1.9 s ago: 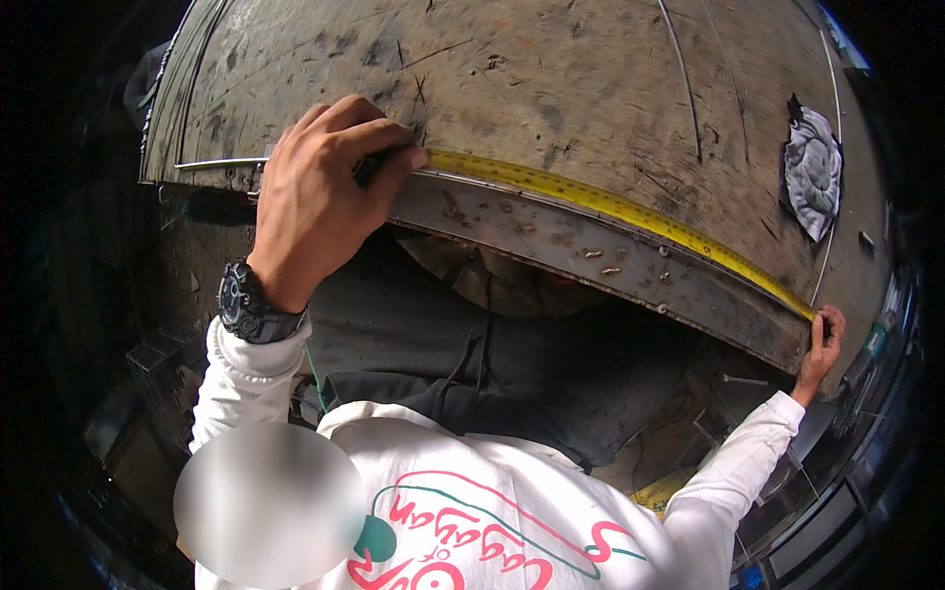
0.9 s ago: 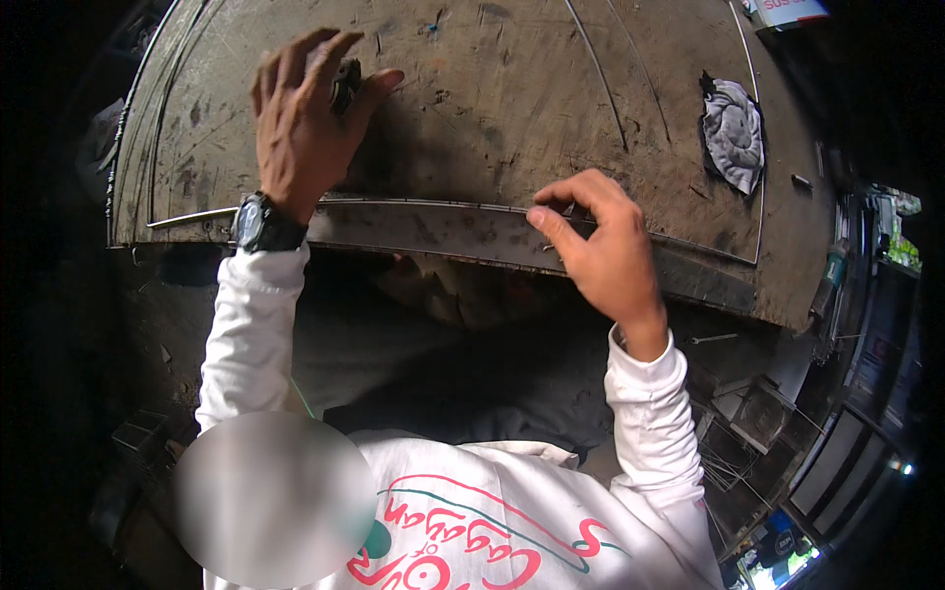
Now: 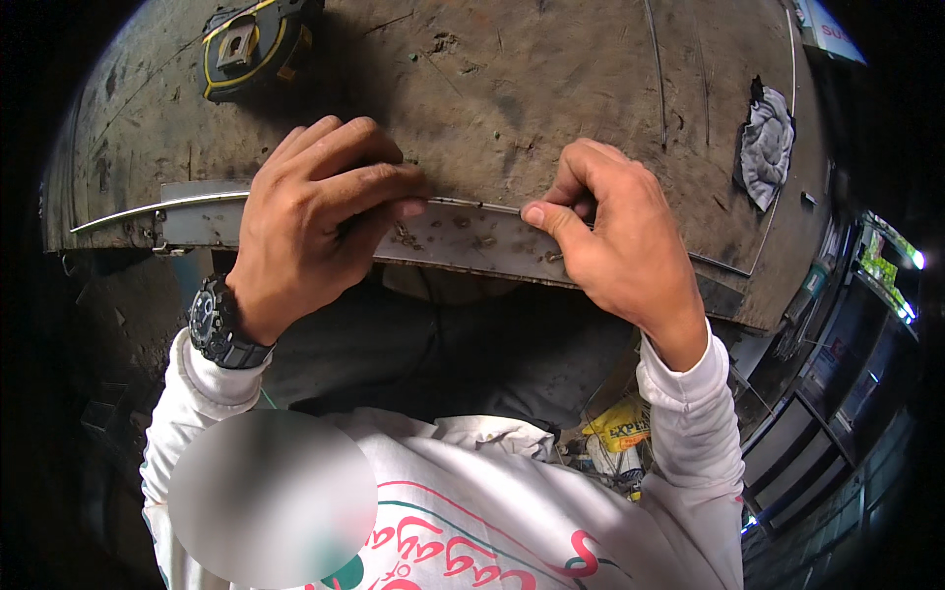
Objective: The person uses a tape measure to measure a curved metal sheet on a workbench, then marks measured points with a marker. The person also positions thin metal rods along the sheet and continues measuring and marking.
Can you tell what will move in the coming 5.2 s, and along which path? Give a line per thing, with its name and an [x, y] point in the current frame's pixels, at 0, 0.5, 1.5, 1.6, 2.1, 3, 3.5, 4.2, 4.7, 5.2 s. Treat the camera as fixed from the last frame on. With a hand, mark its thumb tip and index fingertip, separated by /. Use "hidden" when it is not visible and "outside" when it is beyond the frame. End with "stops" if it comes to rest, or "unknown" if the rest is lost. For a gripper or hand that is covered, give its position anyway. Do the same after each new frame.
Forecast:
gray and black rag: [765, 145] [765, 145] [605, 156] [600, 153] [586, 131] [589, 142] [589, 147] [596, 126] [599, 119] [589, 113]
right hand: [535, 207]/[568, 203] [521, 201]/[551, 201] [543, 231]/[548, 220] [541, 229]/[547, 218] [531, 215]/[541, 205] [533, 206]/[551, 208] [534, 216]/[549, 215] [542, 205]/[561, 198] stops

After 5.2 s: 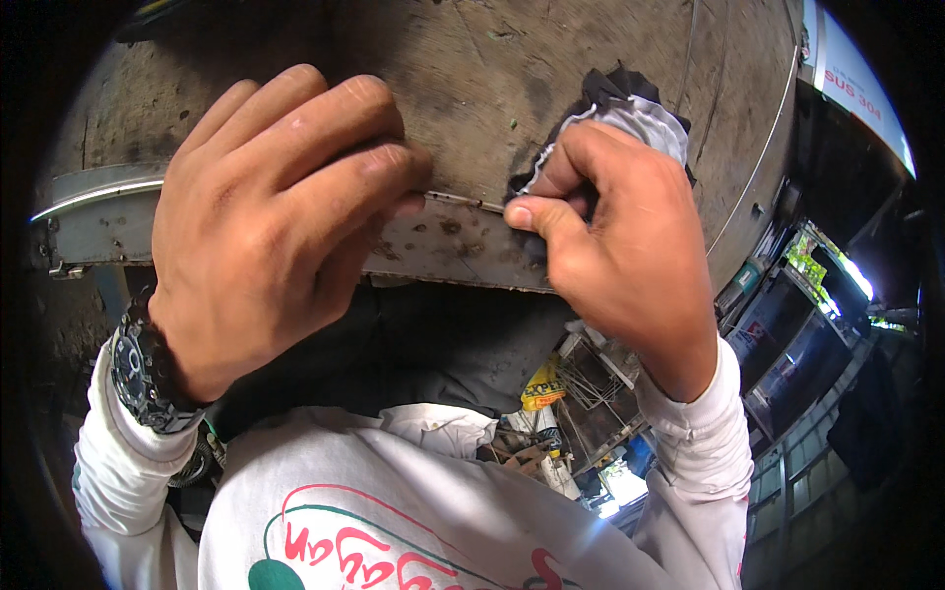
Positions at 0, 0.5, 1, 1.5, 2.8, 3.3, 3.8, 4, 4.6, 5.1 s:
yellow and black tape measure: [156, 18] [156, 18] [156, 18] [156, 18] [91, 132] hidden hidden hidden hidden hidden
gray and black rag: [623, 115] [625, 105] [641, 129] hidden [720, 261] stops
left hand: [365, 197]/[398, 163] [370, 191]/[398, 156] [385, 187]/[398, 156] [339, 49]/outside [95, 186]/[122, 75] unknown
right hand: [537, 201]/[570, 198] [530, 190]/[561, 182] [568, 197]/[592, 195] [793, 310]/[792, 309] [706, 268]/[705, 259] [688, 250]/[690, 240] [696, 251]/[699, 243] stops

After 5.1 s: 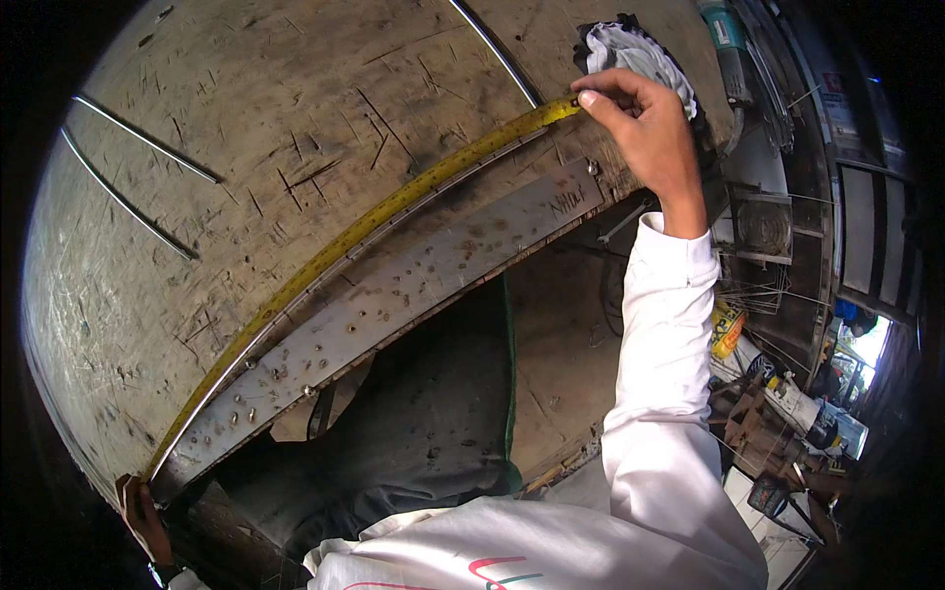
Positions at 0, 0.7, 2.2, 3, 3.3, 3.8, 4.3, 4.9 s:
yellow and black tape measure: [143, 490] [145, 492] [134, 486] [146, 477] [147, 478] [145, 483] [147, 481] [167, 457]
gray and black rag: [635, 56] [635, 56] [635, 56] [635, 56] [635, 56] [635, 56] [635, 56] [631, 82]
left hand: [142, 489]/[138, 480] [148, 498]/[131, 475] [145, 476]/[142, 473] [152, 469]/[146, 456] [157, 469]/[151, 460] [158, 461]/[153, 453] stops
right hand: [584, 97]/[576, 89] [583, 99]/[576, 89] [587, 100]/[578, 87] [583, 98]/[577, 85] [596, 92]/[593, 79] [625, 86]/[619, 74] [632, 83]/[625, 72] [666, 75]/[666, 63]

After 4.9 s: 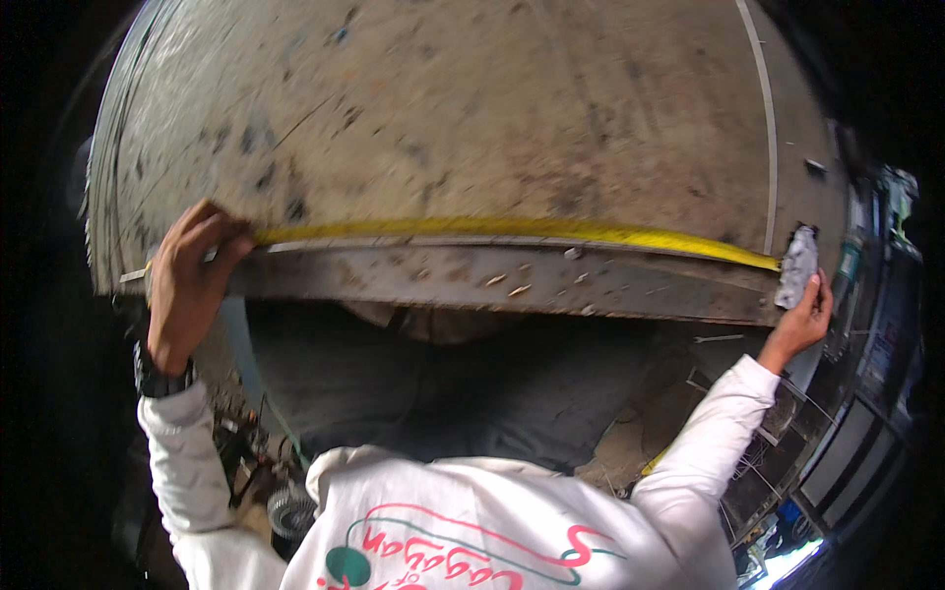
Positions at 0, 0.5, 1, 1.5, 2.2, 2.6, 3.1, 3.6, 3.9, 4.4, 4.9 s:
yellow and black tape measure: [211, 251] [183, 265] [156, 282] [153, 279] [155, 267] [162, 254] [161, 254] [160, 255] [159, 256] [156, 261] [154, 265]
white long-nib marker: hidden hidden hidden hidden [864, 249] [562, 266] [558, 265] [556, 268] [554, 266] [561, 254] [479, 270]
small dark metallic block: [815, 167] [794, 153] [819, 186] [816, 186] stops
right hand: [812, 273]/[814, 265] [820, 163]/[817, 173] [814, 141]/[820, 146] [835, 195]/[836, 201] [870, 255]/[856, 215] [502, 259]/[508, 234] [487, 246]/[497, 232] [486, 249]/[497, 236] [487, 251]/[494, 237] [507, 243]/[514, 220] [420, 255]/[422, 243]

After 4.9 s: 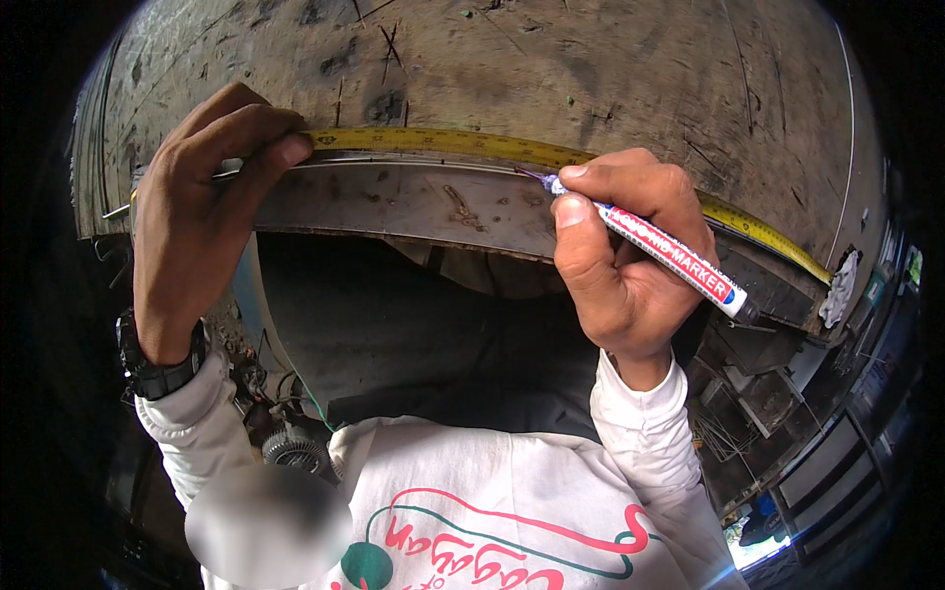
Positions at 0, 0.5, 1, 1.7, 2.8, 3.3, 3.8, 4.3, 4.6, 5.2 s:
yellow and black tape measure: [139, 192] [140, 190] [139, 188] [137, 204] [149, 248] [349, 400] [165, 82] [198, 73] stops
white long-nib marker: [647, 239] [648, 238] [651, 238] [698, 241] [822, 241] [577, 425] [762, 341] [793, 297] stops
left hand: [285, 151]/[284, 140] [296, 145]/[287, 138] [292, 147]/[287, 137] [294, 147]/[289, 133] [207, 198]/[179, 141] [383, 380]/[344, 270] [204, 60]/[163, 35] [228, 52]/[205, 33] stops
right hand: [563, 200]/[574, 187] [562, 199]/[574, 189] [564, 196]/[575, 185] [641, 213]/[646, 178] [807, 204]/[815, 195] [575, 393]/[562, 413] [769, 320]/[778, 292] [810, 285]/[816, 278] [797, 284]/[813, 281] [798, 284]/[813, 279]

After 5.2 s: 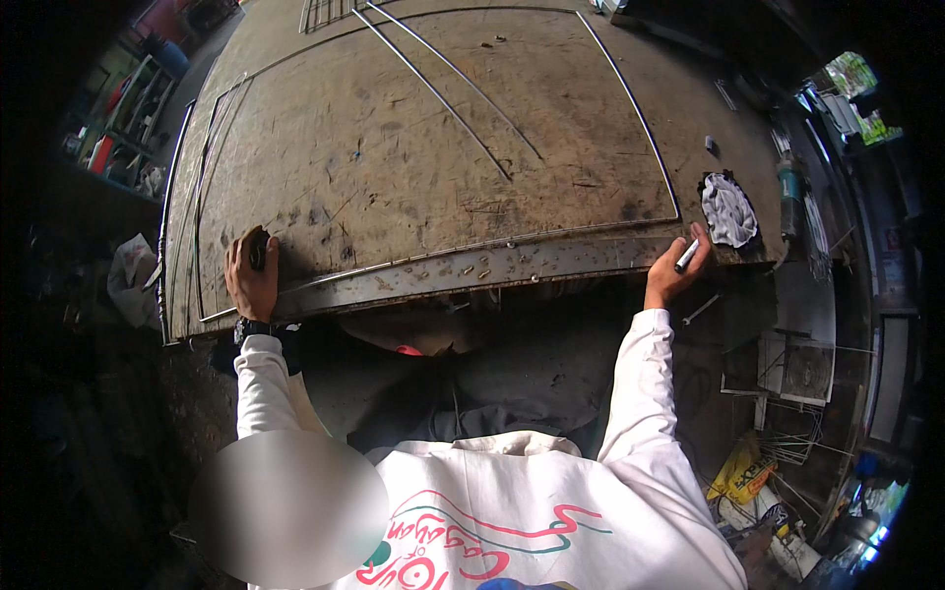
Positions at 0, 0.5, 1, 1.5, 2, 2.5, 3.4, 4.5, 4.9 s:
yellow and black tape measure: [257, 248] [245, 252] [230, 244] [247, 253] [259, 253] [255, 258] [271, 252] [259, 251] [261, 258]
white long-nib marker: [687, 255] [516, 337] [566, 278] [599, 237] [699, 222] [689, 224] [698, 230] stops
left hand: [271, 240]/[258, 228] [263, 241]/[252, 230] [253, 238]/[242, 226] [267, 242]/[255, 230] [271, 243]/[257, 229] [267, 248]/[256, 231] [271, 244]/[258, 230] [260, 243]/[248, 226] [234, 356]/[220, 353]
right hand: [683, 239]/[694, 226] [519, 316]/[505, 293] [378, 455]/[351, 438] [579, 227]/[572, 210] [693, 202]/[698, 194] [684, 204]/[686, 197] [692, 208]/[692, 204] stops

